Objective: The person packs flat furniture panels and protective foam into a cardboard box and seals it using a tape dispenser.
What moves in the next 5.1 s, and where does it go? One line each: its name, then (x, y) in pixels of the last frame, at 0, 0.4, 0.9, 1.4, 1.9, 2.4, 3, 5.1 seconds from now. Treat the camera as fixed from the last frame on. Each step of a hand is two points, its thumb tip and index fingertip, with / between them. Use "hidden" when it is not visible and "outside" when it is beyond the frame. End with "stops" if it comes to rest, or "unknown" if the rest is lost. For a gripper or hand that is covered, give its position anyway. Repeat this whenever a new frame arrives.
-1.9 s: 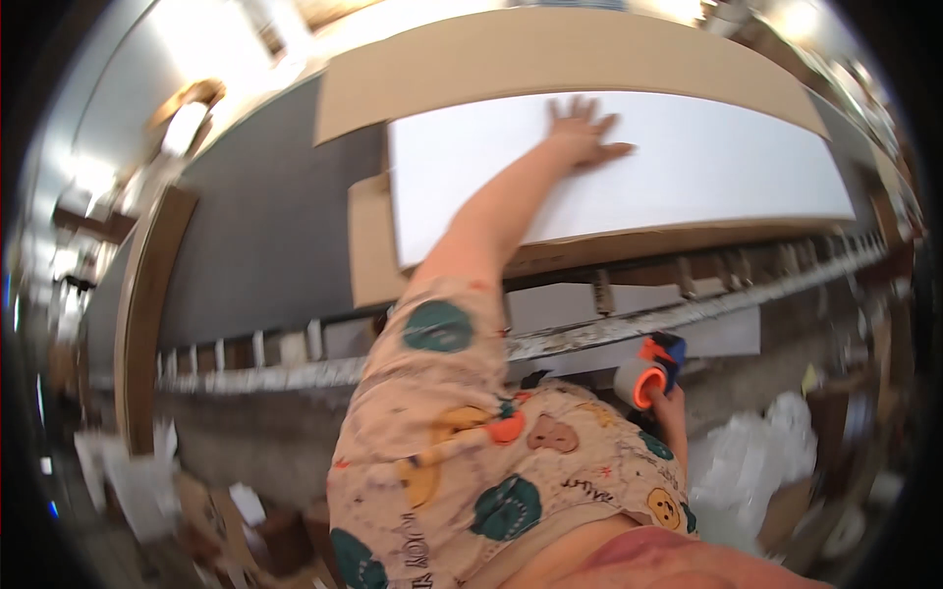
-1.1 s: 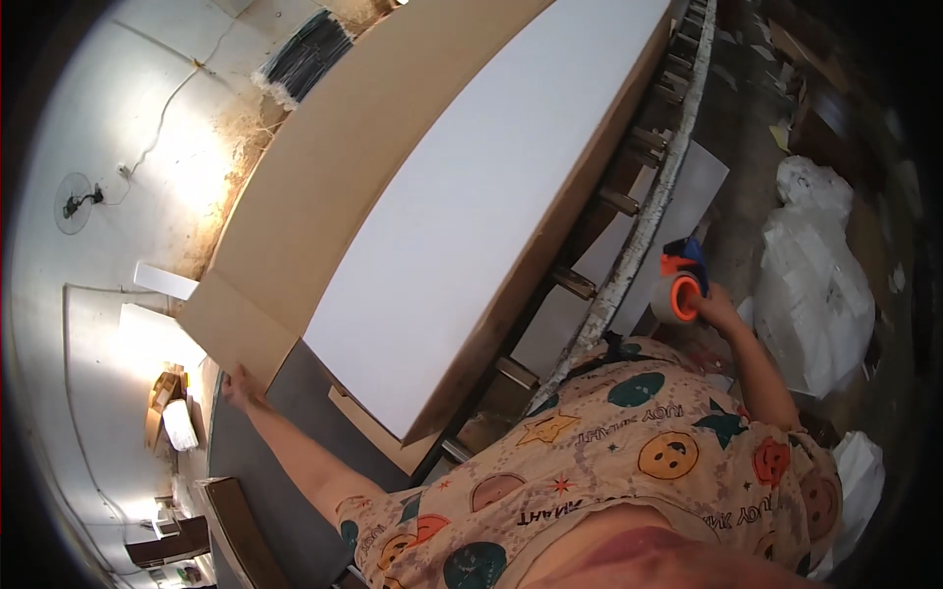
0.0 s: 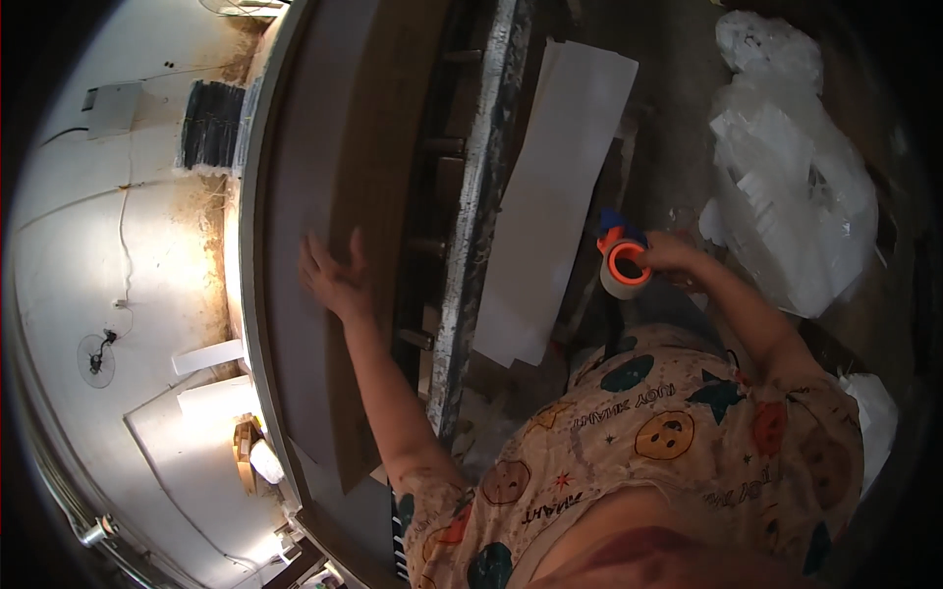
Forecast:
long GARVEE cardboard box: (342, 199) (359, 184) (374, 184) (392, 177) (387, 194) (402, 200) (359, 317) (376, 224)
blue and orange tape dispenser: (623, 256) (698, 214) (529, 1) outside (445, 22) stops
left hand: (360, 230)/(324, 230) (345, 212)/(337, 228) (349, 229)/(348, 247) (347, 274)/(350, 291) (347, 272)/(334, 272) (339, 278)/(314, 279) (340, 289)/(324, 289) (394, 249)/(361, 255)
right hand: (653, 259)/(656, 257) (700, 221)/(702, 224) (540, 11)/(550, 17) outside (383, 47)/(362, 50) (373, 59)/(354, 66) (346, 168)/(326, 171) (340, 165)/(323, 168)

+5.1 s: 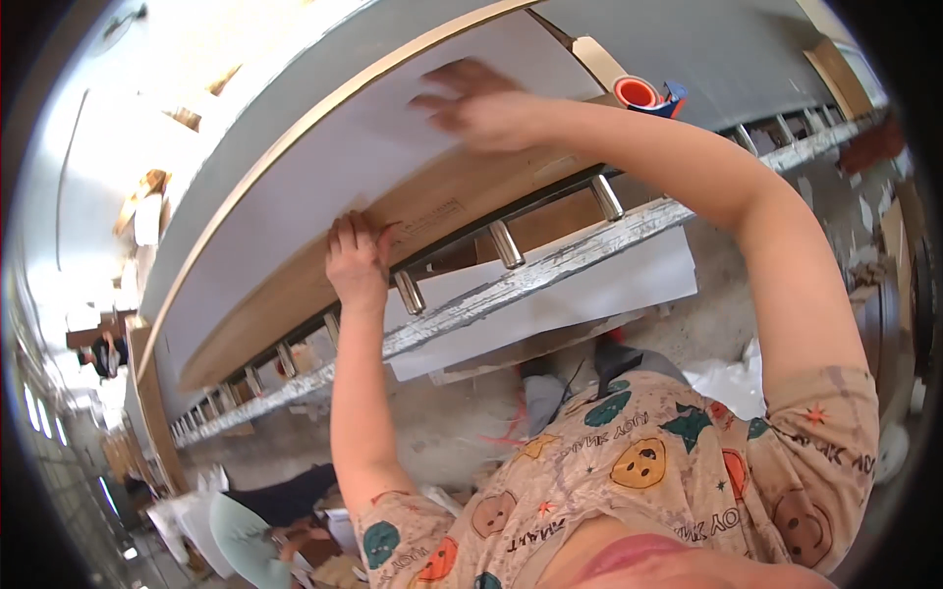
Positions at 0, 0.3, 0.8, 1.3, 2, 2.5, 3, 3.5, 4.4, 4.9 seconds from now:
long GARVEE cardboard box: (398, 169) (368, 177) (355, 223) (358, 218) (363, 196) (348, 205) (342, 219) (318, 240) (296, 247) (296, 250)
blue and orange tape dispenser: (647, 97) (647, 97) (647, 97) (647, 97) (647, 97) (647, 97) (647, 97) (591, 140) (447, 171) (488, 294)
left hand: (388, 234)/(359, 214) (425, 216)/(413, 193) (441, 199)/(414, 204) (450, 183)/(418, 155) (469, 183)/(447, 161) (452, 212)/(427, 191) (462, 207)/(434, 171) (436, 213)/(410, 184) (424, 222)/(415, 204) (418, 225)/(409, 211)
right hand: (423, 130)/(407, 109) (472, 107)/(458, 81) (464, 126)/(410, 86) (475, 173)/(425, 139) (381, 74)/(388, 46) (361, 76)/(382, 63) (566, 156)/(569, 177) (597, 145)/(600, 149) (397, 173)/(428, 141) (474, 313)/(489, 267)

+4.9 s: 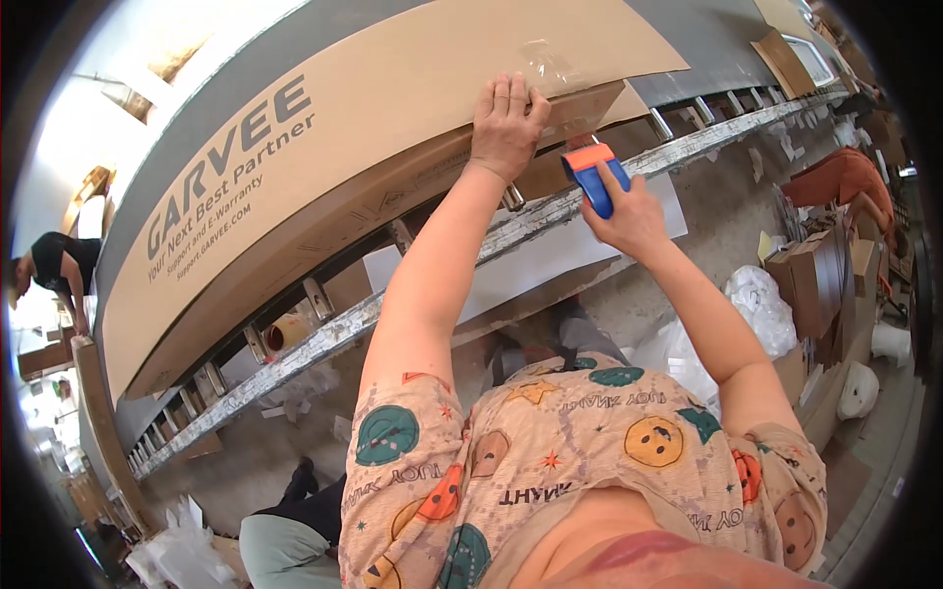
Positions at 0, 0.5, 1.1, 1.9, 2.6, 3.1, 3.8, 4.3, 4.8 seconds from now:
long GARVEE cardboard box: (368, 133) (353, 130) (325, 151) (237, 222) (231, 240) (224, 243) (218, 232) (212, 246) (210, 258)
blue and orange tape dispenser: (597, 178) (563, 171) (547, 251) (306, 130) (307, 107) (307, 107) (342, 84) (213, 171) (322, 296)
left hand: (537, 108)/(534, 92) (513, 119)/(530, 55) (304, 221)/(270, 187) (276, 269)/(258, 244) (266, 269)/(250, 264) (279, 247)/(242, 208) (265, 260)/(242, 234) (267, 255)/(249, 232) (262, 262)/(249, 239)
right hand: (585, 197)/(599, 154) (543, 165)/(545, 141) (546, 253)/(525, 214) (322, 68)/(324, 89) (307, 227)/(250, 198) (299, 238)/(247, 206) (326, 87)/(358, 97) (183, 161)/(221, 141) (311, 317)/(328, 273)

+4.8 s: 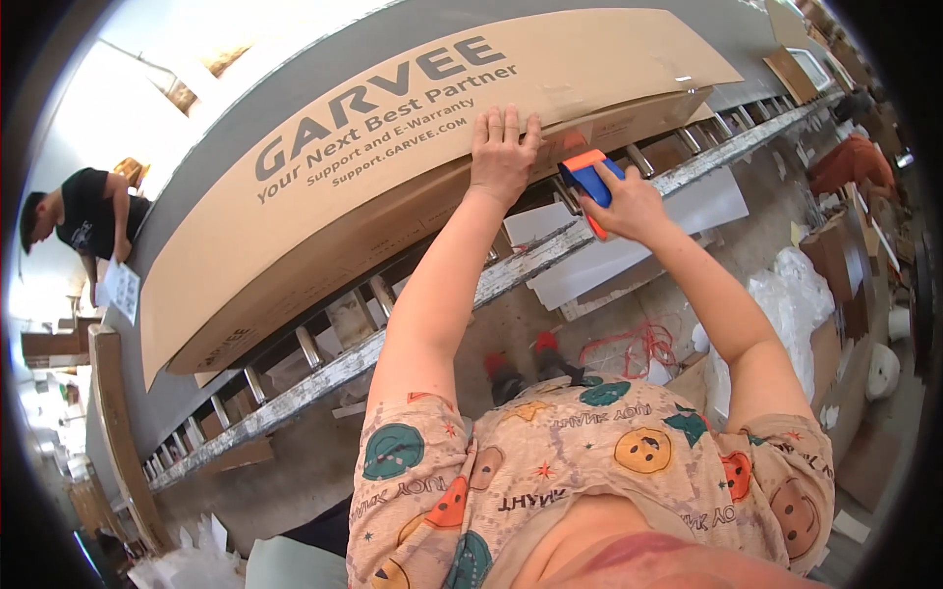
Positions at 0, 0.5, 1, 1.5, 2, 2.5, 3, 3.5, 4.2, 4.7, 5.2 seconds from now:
long GARVEE cardboard box: (457, 133) (466, 122) (423, 119) (353, 178) (280, 228) (275, 224) (254, 255) (180, 325) (258, 242) (266, 248) (242, 278)
blue and orange tape dispenser: (592, 186) (592, 205) (487, 82) (405, 98) (405, 98) (405, 98) (405, 98) (405, 98) (405, 98) (360, 136) (290, 238)
left hand: (540, 142)/(536, 116) (572, 138)/(554, 86) (450, 193)/(424, 158) (296, 294)/(251, 288) (279, 301)/(267, 298) (269, 294)/(225, 259) (265, 304)/(229, 269) (238, 302)/(228, 285) (268, 299)/(244, 266) (265, 306)/(245, 275) (260, 298)/(244, 278)
right hand: (590, 198)/(604, 165) (583, 200)/(579, 188) (498, 58)/(477, 70) (371, 179)/(334, 142) (335, 247)/(281, 232) (310, 259)/(265, 244) (276, 229)/(254, 209) (177, 385)/(159, 363) (257, 238)/(253, 204) (378, 120)/(397, 104) (275, 222)/(299, 215)

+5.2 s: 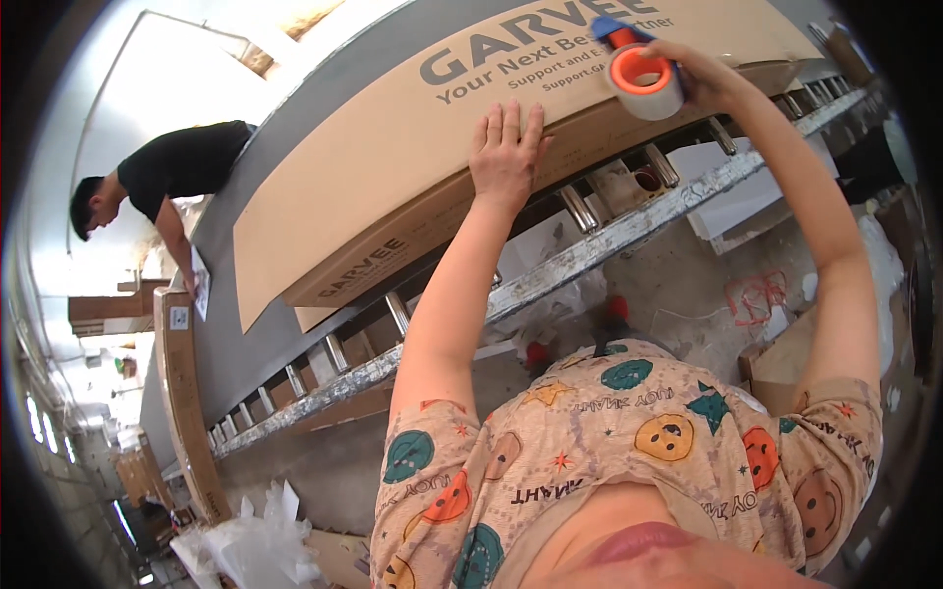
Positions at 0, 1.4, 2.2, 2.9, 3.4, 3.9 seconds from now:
long GARVEE cardboard box: (545, 103) (521, 108) (401, 178) (458, 153) (428, 165) (428, 165)
blue and orange tape dispenser: (639, 69) (572, 240) (286, 299) (377, 350) (394, 347) (321, 346)
left hand: (544, 139)/(537, 109) (415, 217)/(390, 178) (319, 283)/(311, 270) (350, 281)/(309, 239) (338, 330)/(380, 320) (299, 324)/(308, 322)
right hand: (639, 48)/(635, 59) (553, 237)/(564, 212) (279, 279)/(293, 246) (370, 348)/(392, 318) (437, 359)/(401, 302) (386, 330)/(328, 326)

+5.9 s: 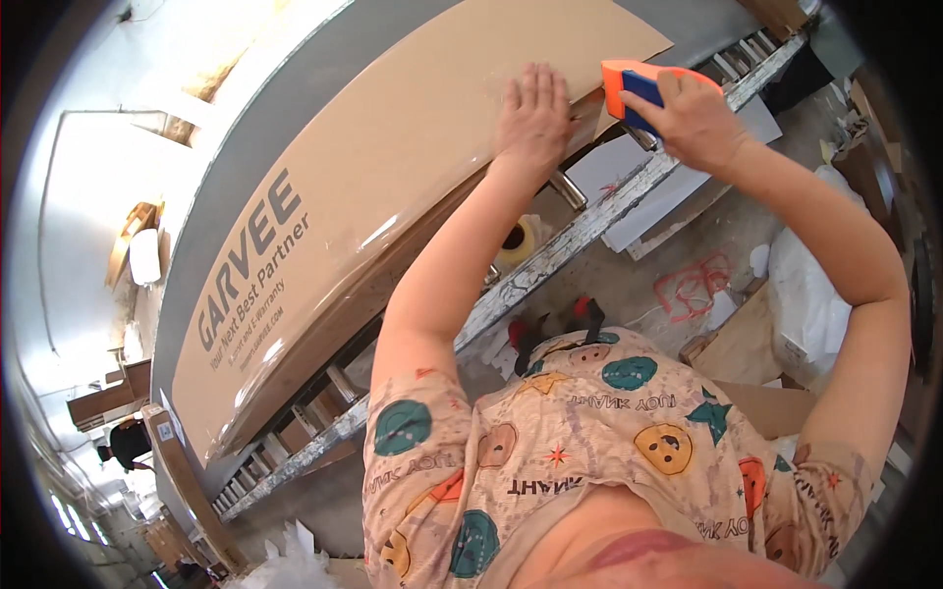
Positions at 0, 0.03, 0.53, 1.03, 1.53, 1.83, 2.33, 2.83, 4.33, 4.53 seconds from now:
long GARVEE cardboard box: (354, 221) (357, 219) (344, 238) (284, 289) (284, 298) (276, 316) (278, 286) (303, 297) (523, 376) (522, 371)
blue and orange tape dispenser: (645, 96) (646, 97) (489, 193) (286, 222) (266, 251) (266, 251) (266, 251) (266, 251) hidden hidden
left hand: (574, 123)/(556, 77) (583, 117)/(565, 72) (610, 79)/(599, 64) (277, 373)/(237, 374) (221, 399)/(227, 428) (211, 417)/(217, 440) (240, 389)/(249, 403) (390, 252)/(353, 312) (541, 401)/(519, 427) (543, 393)/(517, 419)
right hand: (674, 120)/(642, 94) (670, 124)/(643, 96) (586, 106)/(571, 69) (319, 120)/(332, 128) (432, 62)/(426, 46) (446, 48)/(437, 33) (395, 66)/(384, 55) (414, 40)/(429, 31) (554, 315)/(496, 338) (560, 321)/(523, 340)

